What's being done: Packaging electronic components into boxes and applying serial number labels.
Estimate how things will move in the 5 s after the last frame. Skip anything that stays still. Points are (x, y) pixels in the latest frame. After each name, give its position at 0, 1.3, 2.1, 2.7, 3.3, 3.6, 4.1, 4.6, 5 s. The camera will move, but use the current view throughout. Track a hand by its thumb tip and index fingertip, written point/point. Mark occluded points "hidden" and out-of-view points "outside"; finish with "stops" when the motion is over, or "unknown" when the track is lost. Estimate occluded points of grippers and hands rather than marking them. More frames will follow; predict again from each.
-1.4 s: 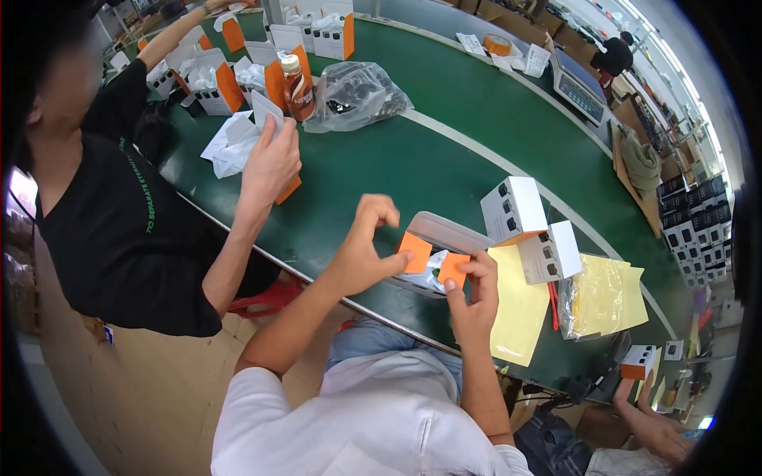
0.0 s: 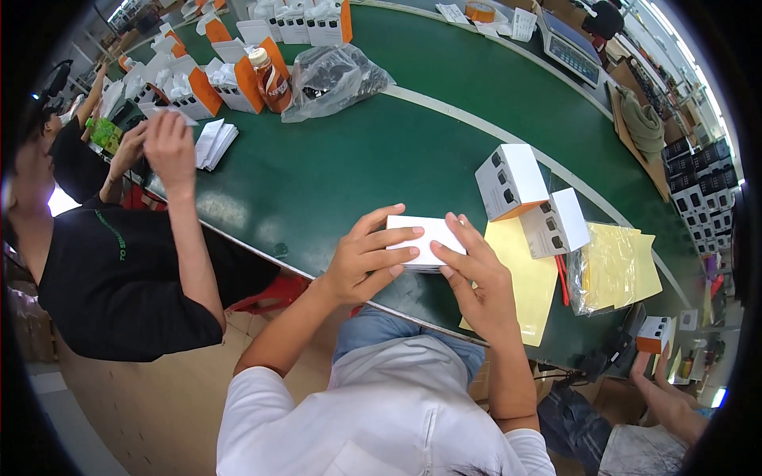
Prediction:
white and orange product box: (424, 243) (426, 243) (428, 247) (397, 188) (374, 147) stops
white and orange product box: (511, 182) (511, 182) (511, 182) (511, 182) (505, 179) (444, 139) stops
white and orange product box: (556, 224) (556, 224) (556, 224) (556, 224) (556, 224) (542, 186) (502, 148) stops
yellow sheet of round stickers: (524, 283) (524, 283) (524, 283) (524, 283) (524, 283) (524, 283) (505, 275) (471, 271) (473, 270)
red utility knife: (562, 281) (562, 281) (562, 281) (561, 268) (589, 272) (574, 209) (557, 233) (559, 295) (546, 279)
left hand: (401, 265)/(418, 254) (400, 266)/(418, 250) (408, 273)/(421, 258) (391, 218)/(404, 192) (508, 189)/(517, 132) (444, 144)/(450, 101) (450, 339)/(472, 315) (460, 282)/(481, 245) (499, 290)/(513, 255)
right hand: (452, 269)/(435, 241) (460, 272)/(453, 253) (449, 280)/(451, 265) (558, 271)/(564, 265) (558, 254)/(592, 236) (533, 201)/(566, 176) (549, 254)/(553, 229) (558, 300)/(554, 288) (542, 287)/(539, 276)

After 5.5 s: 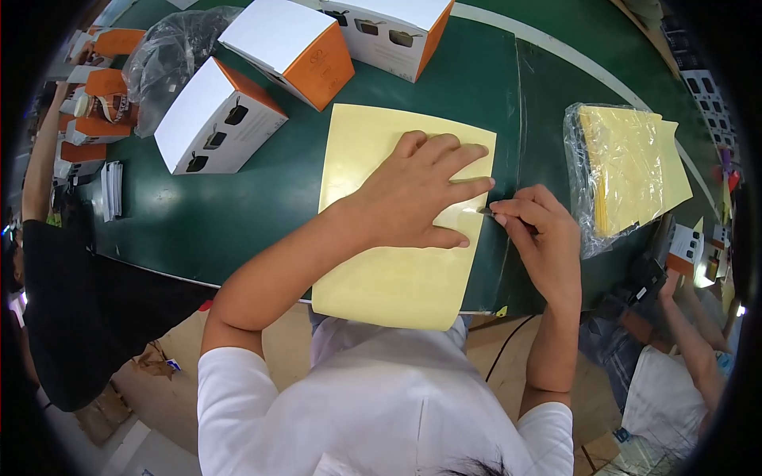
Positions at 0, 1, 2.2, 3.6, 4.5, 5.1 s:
white and orange product box: (288, 50) (288, 50) (360, 81) (398, 280) (372, 299) (256, 194)
red utility knife: (512, 221) (518, 225) (583, 316) (473, 354) (472, 384) (551, 225)
left hand: (461, 238)/(490, 185) (466, 239)/(492, 183) (333, 121)/(348, 38) (383, 286)/(398, 239) (367, 299)/(372, 257) (290, 254)/(267, 234)
right hand: (508, 216)/(501, 208) (498, 219)/(506, 212) (548, 268)/(561, 263) (450, 263)/(464, 257) (435, 283)/(428, 263) (550, 221)/(543, 193)

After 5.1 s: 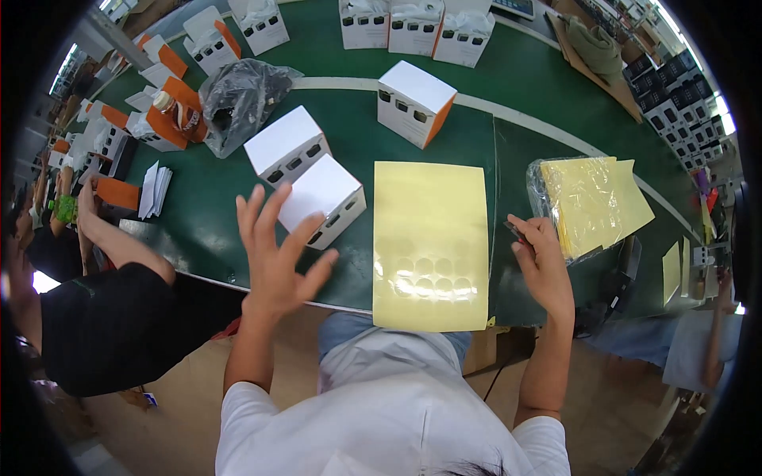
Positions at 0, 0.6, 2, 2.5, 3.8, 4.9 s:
white and orange product box: (321, 201) (321, 201) (321, 201) (367, 251) (392, 265) (600, 192)
red utility knife: (519, 236) (508, 244) (558, 254) (498, 272) (461, 258) (511, 284)
left hand: (335, 253)/(326, 231) (475, 274)/(486, 221) (385, 224)/(373, 182) (313, 228)/(323, 194) (343, 243)/(360, 218) (405, 119)/(441, 73)
right hand: (523, 243)/(515, 223) (501, 241)/(498, 237) (538, 247)/(546, 243) (470, 278)/(479, 266) (422, 265)/(452, 252) (508, 292)/(510, 259)

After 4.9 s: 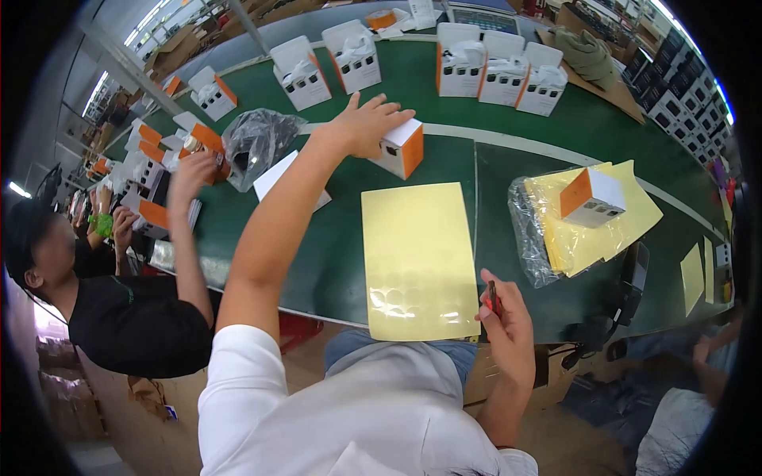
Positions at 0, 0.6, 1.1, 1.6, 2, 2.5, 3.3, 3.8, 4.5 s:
white and orange product box: (399, 148) (333, 153) (333, 153) (333, 153) (333, 153) (333, 153) (370, 149) (410, 243) (399, 263)
red utility knife: (489, 300) (498, 254) (474, 255) (469, 257) (468, 257) (482, 259) (497, 260) (474, 256) (471, 215)
left hand: (390, 155)/(417, 109) (430, 262)/(443, 220) (437, 274)/(452, 236) (440, 278)/(451, 236) (440, 279)/(451, 237) (442, 278)/(452, 235) (352, 168)/(362, 136) (393, 253)/(399, 223) (380, 267)/(385, 236)
right hand: (487, 309)/(486, 275) (491, 257)/(487, 246) (471, 255)/(465, 248) (467, 257)/(462, 252) (454, 258)/(462, 254) (459, 260)/(472, 260) (472, 258)/(481, 258) (438, 250)/(455, 252) (436, 230)/(461, 228)

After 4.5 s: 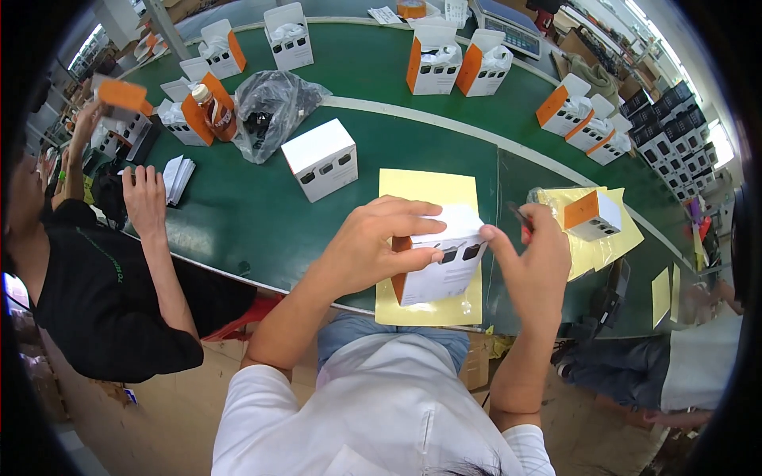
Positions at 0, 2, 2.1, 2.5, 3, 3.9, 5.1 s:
white and orange product box: (438, 256) (379, 159) (379, 159) (379, 159) (379, 159) hidden (425, 252)
red utility knife: (525, 221) (476, 260) (476, 260) (480, 259) (523, 259) (499, 256) (477, 253)
left hand: (432, 259)/(442, 229) (445, 288)/(463, 240) (445, 288)/(463, 240) (447, 288)/(463, 236) (394, 173)/(401, 125) unknown
right hand: (491, 230)/(512, 231) (469, 260)/(467, 256) (468, 260)/(467, 256) (459, 259)/(466, 256) (501, 256)/(510, 254) (469, 252)/(480, 249) (445, 244)/(470, 246)

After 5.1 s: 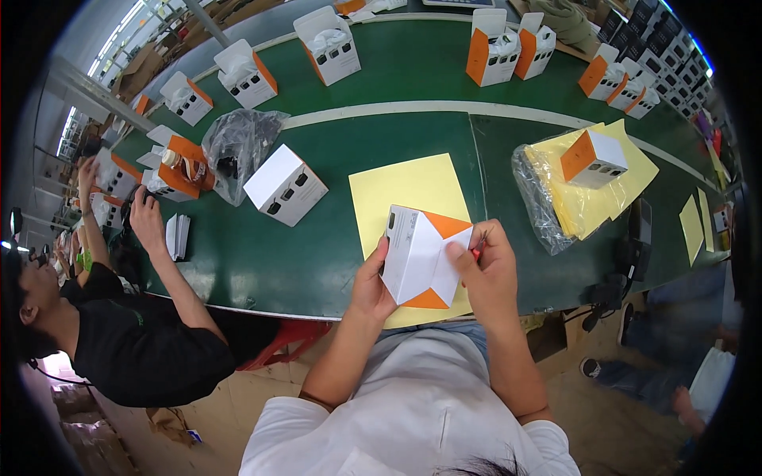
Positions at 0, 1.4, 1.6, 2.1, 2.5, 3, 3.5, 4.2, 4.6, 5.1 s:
white and orange product box: (286, 186) (286, 186) (286, 186) (343, 153) (344, 150) (344, 150) (344, 150) (344, 150) (363, 185) (382, 242)
white and orange product box: (425, 257) (584, 190) stops
red utility knife: (475, 253) (508, 293) (496, 275) (489, 270) (441, 237) (424, 233) (425, 237) (470, 233) (476, 229) (431, 225)
left hand: (377, 240)/(408, 228) (401, 118)/(384, 101) (281, 207)/(265, 163) (332, 183)/(330, 149) (397, 256)/(402, 219) (404, 264)/(404, 217) unknown
right hand: (438, 254)/(467, 245) (501, 278)/(498, 250) (487, 265)/(483, 239) (486, 257)/(481, 246) (439, 240)/(431, 233) (426, 236)/(415, 232) (409, 244)/(415, 237) (445, 236)/(450, 229) (448, 231)/(456, 221) (403, 229)/(413, 222)

